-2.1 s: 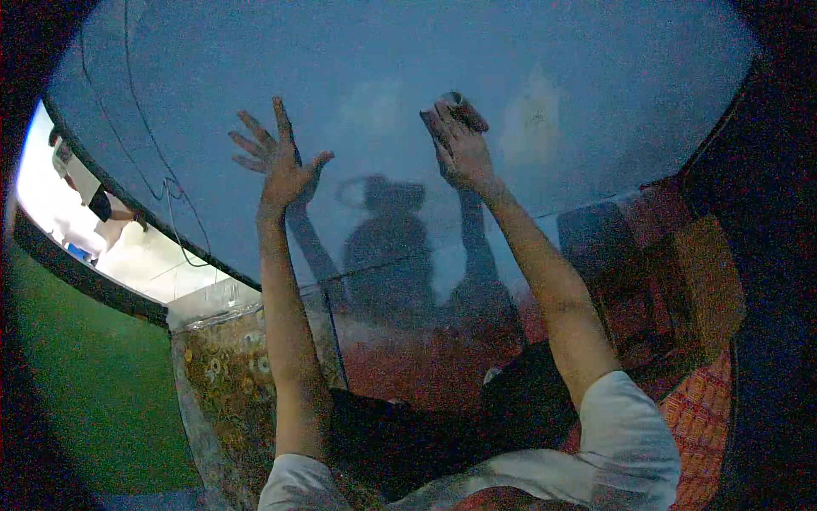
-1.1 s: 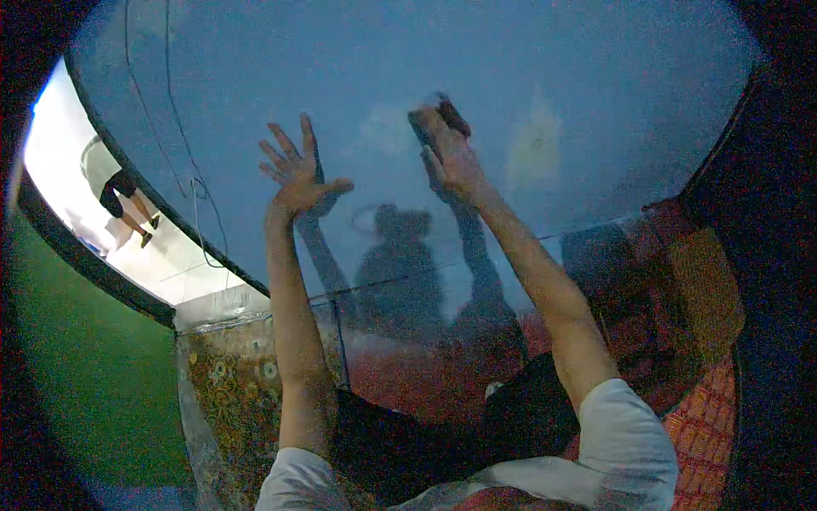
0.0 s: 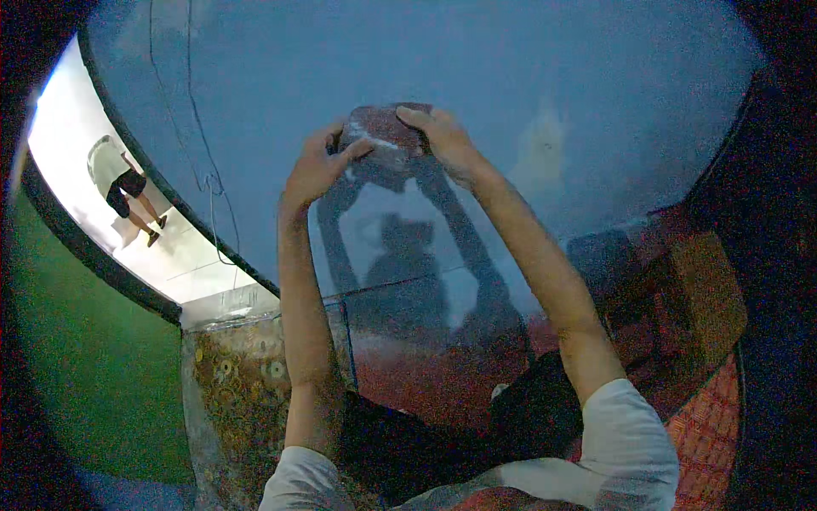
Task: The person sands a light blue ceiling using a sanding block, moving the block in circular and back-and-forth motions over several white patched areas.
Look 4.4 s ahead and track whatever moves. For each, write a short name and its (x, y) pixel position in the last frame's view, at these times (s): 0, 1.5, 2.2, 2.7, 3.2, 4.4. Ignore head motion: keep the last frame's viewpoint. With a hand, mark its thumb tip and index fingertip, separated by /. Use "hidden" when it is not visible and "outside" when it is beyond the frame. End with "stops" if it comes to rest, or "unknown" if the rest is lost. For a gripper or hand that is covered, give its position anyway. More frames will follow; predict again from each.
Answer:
folded reddish-brown sandpaper: (386, 137) (414, 153) (360, 113) (273, 111) (291, 113) (289, 144)
left hand: (373, 145)/(363, 126) (403, 170)/(406, 145) (356, 123)/(350, 116) (291, 130)/(274, 126) (316, 123)/(299, 95) (319, 149)/(293, 131)
right hand: (398, 107)/(384, 124) (437, 178)/(435, 160) (435, 105)/(439, 59) (446, 100)/(460, 54) (436, 110)/(458, 65) (435, 150)/(449, 98)

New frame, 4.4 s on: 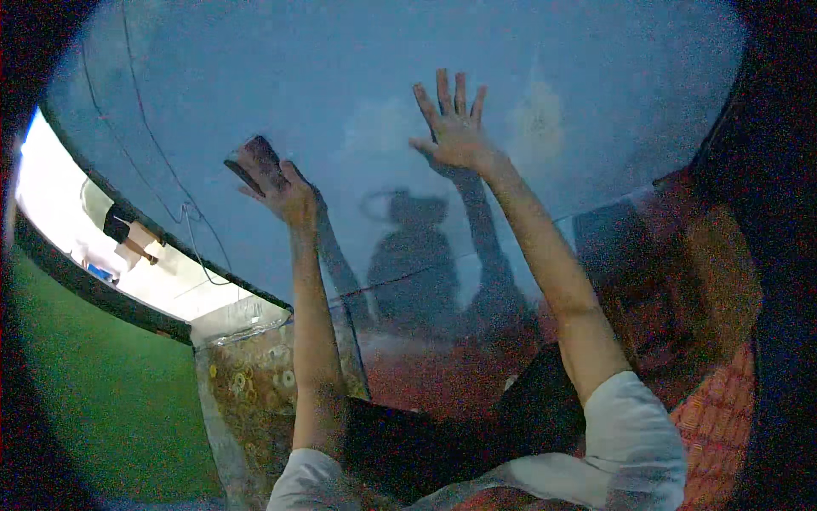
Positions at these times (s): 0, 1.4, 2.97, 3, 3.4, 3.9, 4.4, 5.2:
folded reddish-brown sandpaper: (255, 161) (273, 171) (281, 176) (282, 176) (276, 155) (264, 133) (283, 162) (282, 152)
left hand: (287, 161)/(257, 147) (301, 171)/(271, 153) (307, 171)/(276, 151) (311, 176)/(282, 155) (315, 157)/(280, 137) (298, 140)/(273, 115) (314, 166)/(286, 144) (308, 155)/(296, 131)
right hand: (412, 144)/(418, 86) (384, 145)/(390, 78) (390, 139)/(400, 68) (391, 138)/(400, 67) (389, 139)/(401, 68) stops

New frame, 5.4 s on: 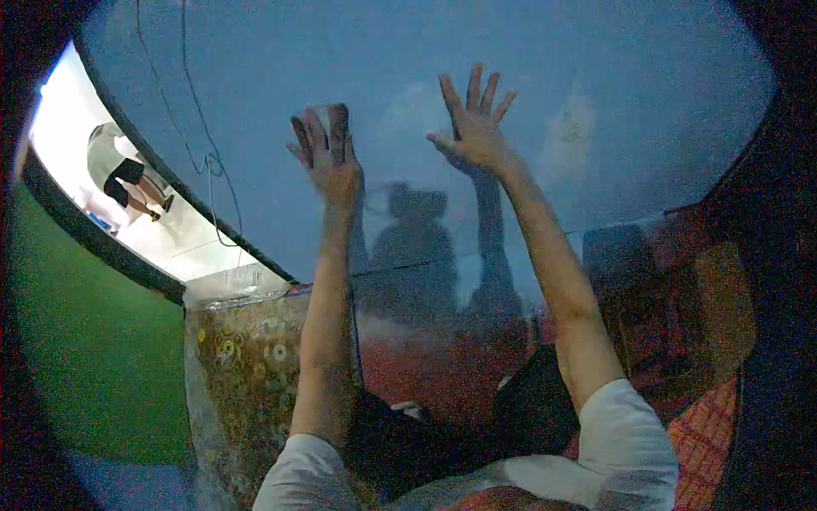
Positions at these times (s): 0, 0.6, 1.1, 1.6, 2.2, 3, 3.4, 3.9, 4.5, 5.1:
folded reddish-brown sandpaper: (322, 129) (322, 122) (324, 132) (319, 132) (317, 130) (323, 154) (327, 145) (324, 147) (322, 168) (330, 178)
left hand: (346, 134)/(336, 108) (352, 130)/(339, 100) (345, 143)/(333, 114) (347, 142)/(327, 117) (345, 143)/(323, 115) (351, 162)/(332, 137) (362, 154)/(341, 127) (357, 154)/(333, 127) (354, 172)/(335, 148) (361, 183)/(339, 158)

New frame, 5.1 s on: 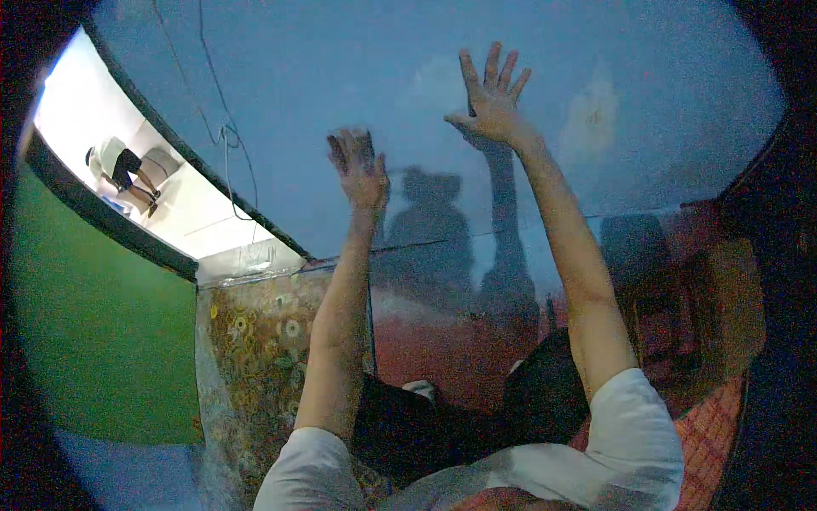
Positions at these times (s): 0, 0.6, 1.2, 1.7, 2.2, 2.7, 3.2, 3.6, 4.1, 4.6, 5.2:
folded reddish-brown sandpaper: (351, 148) (347, 151) (361, 159) (359, 139) (359, 129) (382, 153) (414, 176) (411, 165) (400, 142) (402, 125) (441, 147)
left hand: (381, 154)/(360, 129) (372, 154)/(354, 132) (390, 162)/(365, 138) (392, 142)/(365, 120) (401, 134)/(370, 111) (414, 159)/(391, 133) (438, 187)/(427, 160) (426, 176)/(425, 154) (423, 155)/(421, 131) (434, 139)/(423, 110) (459, 164)/(467, 142)

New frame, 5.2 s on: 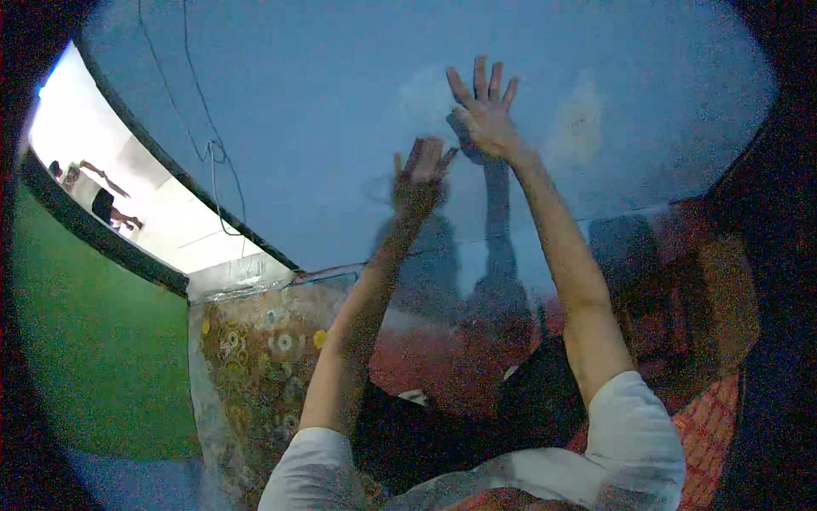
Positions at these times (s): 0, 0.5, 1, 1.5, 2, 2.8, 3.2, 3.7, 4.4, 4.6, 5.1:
folded reddish-brown sandpaper: (425, 157) (424, 162) (414, 186) (420, 178) (424, 143) (440, 289) (447, 285) (451, 280) (445, 233) (442, 240) (425, 157)
left hand: (444, 174)/(451, 151) (442, 175)/(451, 153) (427, 193)/(433, 176) (438, 189)/(438, 171) (446, 163)/(440, 134) (451, 279)/(455, 258) (454, 291)/(459, 290) (461, 289)/(464, 286) (454, 236)/(453, 231) (458, 237)/(461, 240) (424, 156)/(425, 147)

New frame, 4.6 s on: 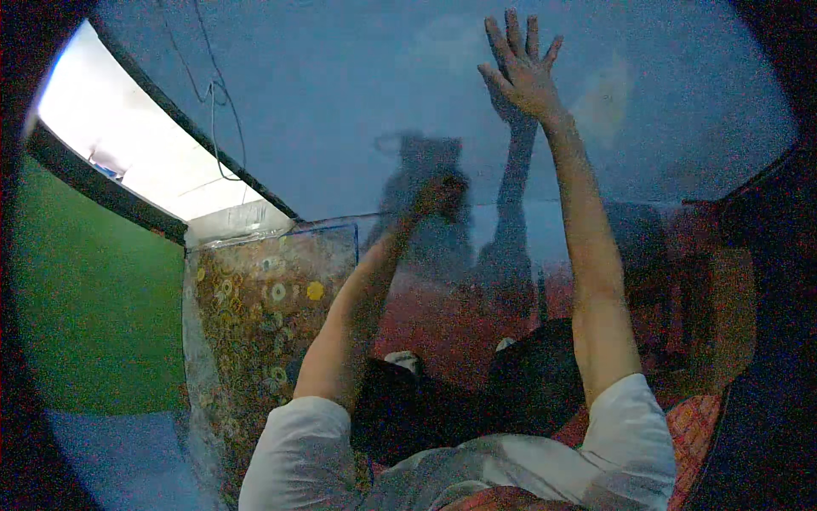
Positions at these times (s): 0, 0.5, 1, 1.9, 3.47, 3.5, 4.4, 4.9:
folded reddish-brown sandpaper: (449, 195) (439, 104) (256, 40) (283, 39) (301, 99) (300, 97) (310, 93) (302, 87)
left hand: (466, 194)/(468, 198) (438, 103)/(441, 96) (277, 50)/(262, 57) (337, 36)/(305, 55) (323, 97)/(303, 76) (331, 101)/(309, 80) (340, 99)/(316, 77) (336, 93)/(300, 74)

